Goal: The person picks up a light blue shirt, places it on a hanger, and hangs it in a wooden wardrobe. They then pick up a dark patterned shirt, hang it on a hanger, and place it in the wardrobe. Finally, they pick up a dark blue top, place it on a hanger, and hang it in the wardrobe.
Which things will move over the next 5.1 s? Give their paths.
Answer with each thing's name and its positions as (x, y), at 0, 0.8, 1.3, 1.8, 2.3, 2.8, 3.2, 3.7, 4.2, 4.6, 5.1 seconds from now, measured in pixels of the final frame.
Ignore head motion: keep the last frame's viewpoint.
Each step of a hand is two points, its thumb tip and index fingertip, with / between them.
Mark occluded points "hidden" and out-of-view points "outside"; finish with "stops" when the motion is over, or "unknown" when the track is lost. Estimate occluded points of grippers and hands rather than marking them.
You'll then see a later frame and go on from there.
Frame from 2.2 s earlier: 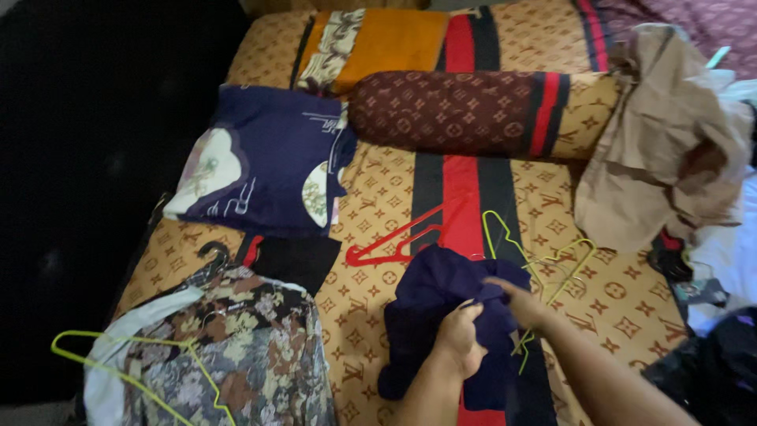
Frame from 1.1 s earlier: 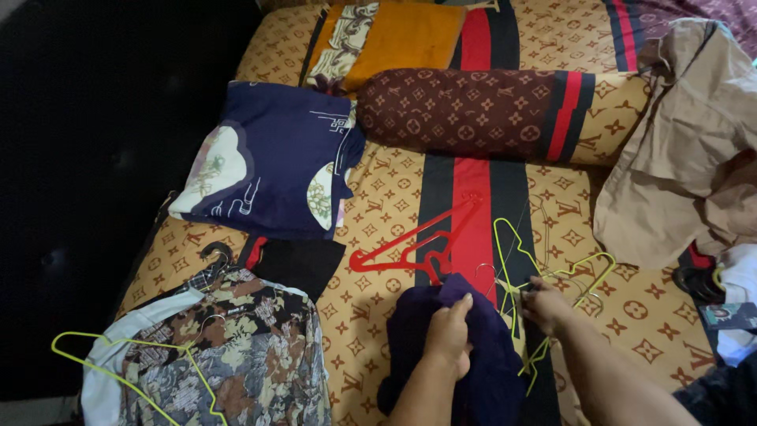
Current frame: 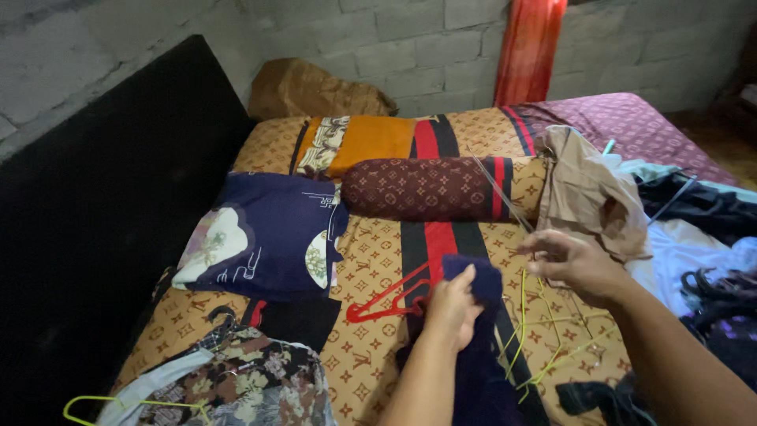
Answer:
dark blue collared shirt: (475, 349) (552, 328) (709, 345) (629, 377) (508, 341) (547, 353) (545, 362) (534, 359) (532, 319) (559, 309) (645, 308)
thin metal wire hanger: (520, 225) (468, 100) outside outside outside outside (737, 311) (681, 263) (670, 199) (615, 183) (623, 140)
left hand: (471, 269)/(481, 269) (549, 275)/(553, 248) (580, 196)/(594, 189) (598, 195)/(607, 194) (542, 191)/(556, 185) (628, 213)/(631, 199) (681, 232)/(700, 195) (634, 195)/(642, 185) (629, 143)/(639, 136) (571, 140)/(577, 137) (541, 145)/(557, 137)
right hand: (532, 271)/(525, 251) (662, 176)/(637, 151) outside outside outside outside (692, 226)/(682, 235) (742, 236)/(709, 225) (615, 323)/(606, 294) (735, 213)/(709, 213) outside

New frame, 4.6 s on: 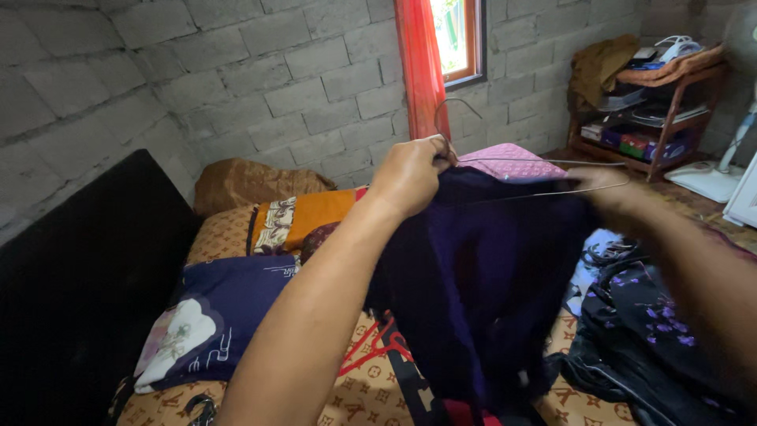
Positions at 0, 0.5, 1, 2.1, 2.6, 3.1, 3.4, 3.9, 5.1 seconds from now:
dark blue collared shirt: (485, 278) (519, 246) (500, 249) (513, 246) (506, 256) (510, 257) (522, 255) (569, 249) (562, 252)
thin metal wire hanger: (473, 175) (466, 151) (453, 131) (492, 84) (483, 83) (477, 88) (511, 79) (570, 64) (562, 72)
left hand: (448, 160)/(452, 159) (432, 165)/(440, 160) (435, 133)/(438, 128) (435, 170)/(435, 154) (429, 169)/(428, 157) (425, 171)/(424, 162) (450, 176)/(451, 167) (434, 214)/(424, 158) (464, 179)/(454, 155)
right hand: (563, 192)/(553, 196) (603, 51)/(605, 60) (548, 134)/(547, 116) (564, 129)/(557, 130) (630, 175)/(619, 155) (644, 187)/(646, 163) (575, 173)/(572, 153) (606, 132)/(602, 125) (602, 142)/(595, 133)

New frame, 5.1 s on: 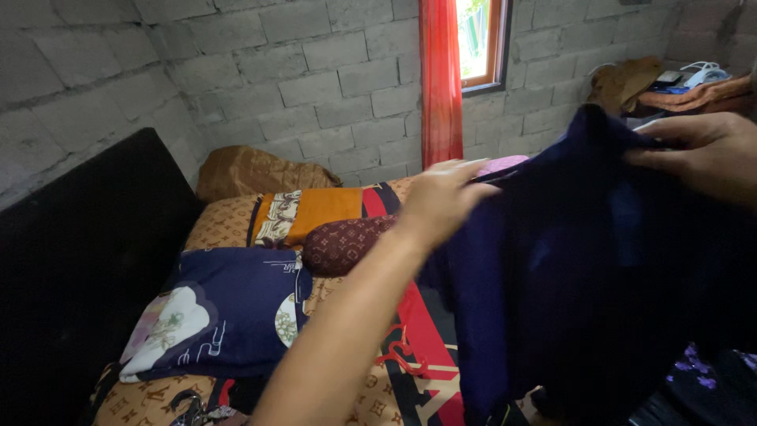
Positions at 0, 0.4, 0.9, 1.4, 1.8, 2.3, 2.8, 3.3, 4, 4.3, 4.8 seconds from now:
dark blue collared shirt: (585, 272) (554, 287) (523, 252) (510, 250) (512, 251) (512, 266) (499, 275) (497, 276) (520, 252) (509, 258) (523, 264)
thin metal wire hanger: (603, 83) (542, 112) (515, 70) (484, 61) (502, 58) (489, 75) (489, 100) (466, 108) (486, 109) (492, 111) (518, 105)
left hand: (490, 188)/(480, 162) (516, 169)/(515, 157) (482, 137)/(482, 121) (478, 119)/(455, 115) (499, 116)/(476, 118) (489, 130)/(470, 124) (484, 152)/(463, 145) (467, 155)/(447, 151) (490, 155)/(472, 148) (497, 157)/(479, 156) (497, 162)/(483, 156)
right hand: (636, 159)/(629, 150) (635, 131)/(620, 130) (620, 151)/(614, 145) (609, 169)/(619, 160) (562, 214)/(568, 197) (512, 233)/(540, 232) (578, 198)/(593, 169) (595, 229)/(606, 189) (604, 172)/(610, 151) (525, 191)/(542, 143) (527, 142)/(529, 138)

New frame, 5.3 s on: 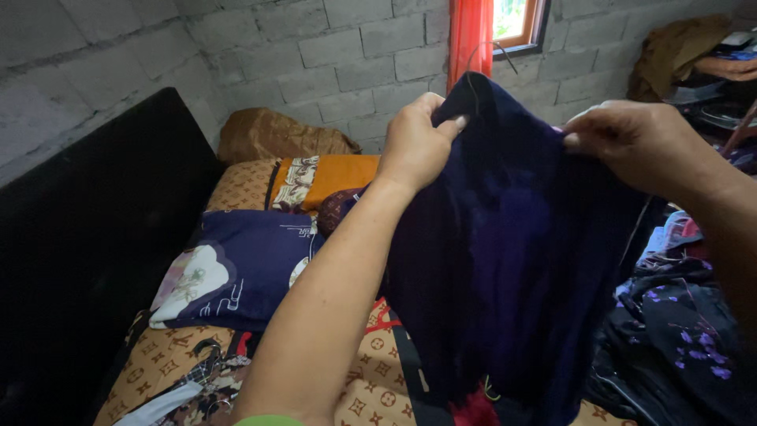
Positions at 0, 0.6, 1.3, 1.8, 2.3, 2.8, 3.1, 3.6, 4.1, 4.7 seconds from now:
dark blue collared shirt: (509, 243) (501, 211) (612, 251) (668, 371) (674, 393) (671, 399) (668, 408) (663, 407) (667, 401) (665, 396)
thin metal wire hanger: (487, 59) (506, 10) (656, 165) (724, 236) (692, 281) (687, 286) stops
left hand: (462, 119)/(451, 114) (439, 225)/(417, 194) (562, 248)/(545, 239) (647, 344)/(632, 335) (653, 366)/(645, 362) (657, 380)/(649, 376) (656, 382)/(651, 376) (664, 392)/(650, 382) (664, 384)/(659, 382) (670, 381)/(669, 375)
right hand: (570, 143)/(567, 134) (605, 105)/(611, 107) outside outside (756, 327)/(756, 313) (725, 411)/(741, 399) (719, 416)/(712, 407) (703, 416)/(711, 415) (682, 388)/(717, 395) (689, 396)/(684, 394)

